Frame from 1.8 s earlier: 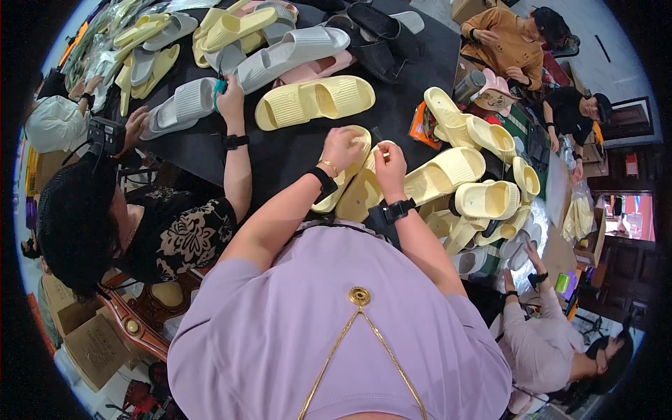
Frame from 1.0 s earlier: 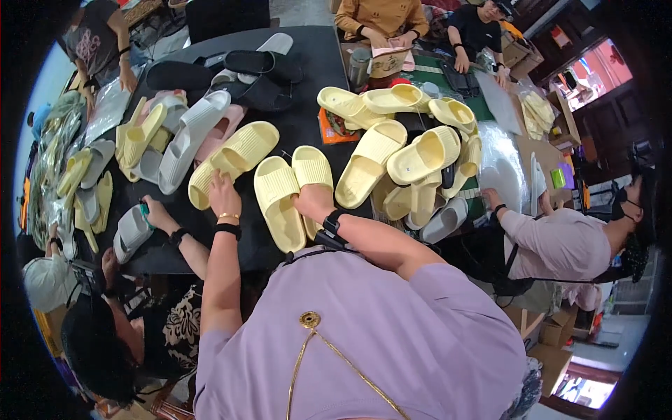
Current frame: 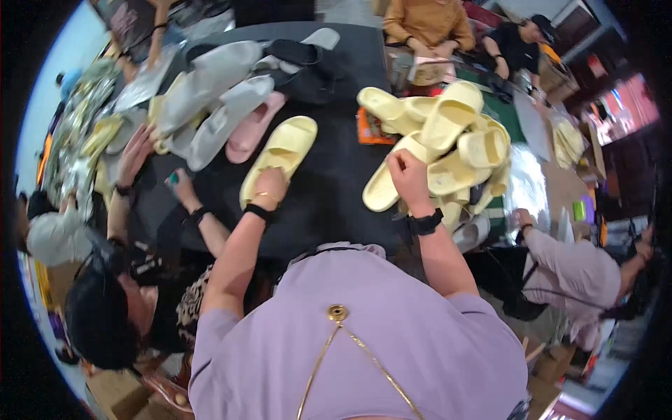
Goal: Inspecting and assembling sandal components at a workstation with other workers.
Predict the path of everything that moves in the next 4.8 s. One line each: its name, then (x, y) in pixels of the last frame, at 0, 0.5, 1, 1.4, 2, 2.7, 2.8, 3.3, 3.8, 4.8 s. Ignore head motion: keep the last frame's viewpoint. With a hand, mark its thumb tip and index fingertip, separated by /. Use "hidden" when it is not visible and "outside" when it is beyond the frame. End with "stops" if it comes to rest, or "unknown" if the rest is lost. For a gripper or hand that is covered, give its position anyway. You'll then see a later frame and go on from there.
yellow ribbed slide sandal: (281, 155) (300, 184) (302, 182) (311, 187) (315, 191) (322, 166) (320, 165) (325, 167) (328, 186) (328, 186)
yellow ribbed slide sandal: (274, 168) (291, 178) (291, 179) (299, 184) (300, 187) (287, 195) (288, 197) (293, 196) stops
left hand: (285, 178)/(281, 178) (294, 172)/(283, 148) (279, 161)/(276, 140) (282, 164)/(275, 143) (282, 164)/(276, 148) (279, 189)/(272, 167) (287, 194)/(276, 171) (281, 193)/(275, 173) (277, 196)/(277, 174) (275, 201)/(270, 185)
right hand: (391, 158)/(394, 161) (322, 204)/(319, 181) (319, 205)/(312, 191) (326, 205)/(318, 191) (333, 210)/(330, 197) (338, 171)/(328, 173) (332, 179)/(325, 181) (340, 190)/(341, 179) (355, 217)/(353, 214) (404, 220)/(406, 223)

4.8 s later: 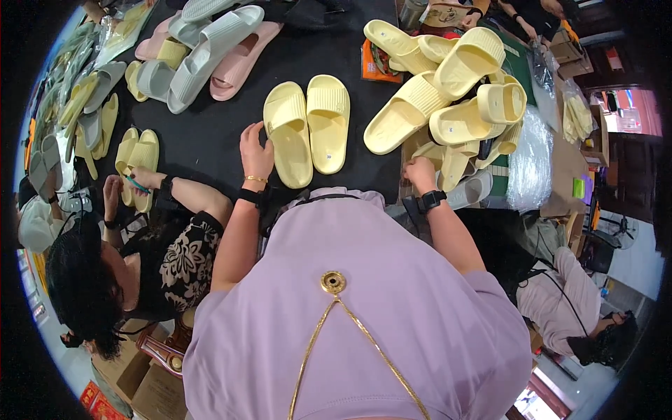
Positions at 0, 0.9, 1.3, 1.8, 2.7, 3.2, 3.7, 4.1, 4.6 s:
yellow ribbed slide sandal: (328, 123) (328, 123) (328, 123) (328, 123) (328, 121) (328, 121) (331, 121) (333, 123) (335, 137)
yellow ribbed slide sandal: (288, 133) (288, 133) (288, 133) (288, 133) (288, 133) (283, 131) (292, 134) (292, 136) (295, 145)
thin plastic tie: hidden (343, 167) (301, 130) (244, 117) (283, 134) (292, 142) (262, 89) (267, 88) (311, 96)
left hand: (265, 140)/(260, 123) (342, 172)/(343, 167) (308, 136)/(314, 137) (259, 120)/(264, 122) (286, 136)/(288, 138) (297, 146)/(297, 135) (267, 99)/(261, 95) (274, 96)/(273, 93) (304, 102)/(301, 100)
right hand: (406, 165)/(408, 169) (346, 179)/(350, 184) (351, 161)/(348, 162) (342, 173)/(344, 179) (332, 149)/(337, 151) (328, 125)/(328, 123) (348, 88)/(347, 83) (340, 88)/(342, 81) (320, 94)/(320, 91)

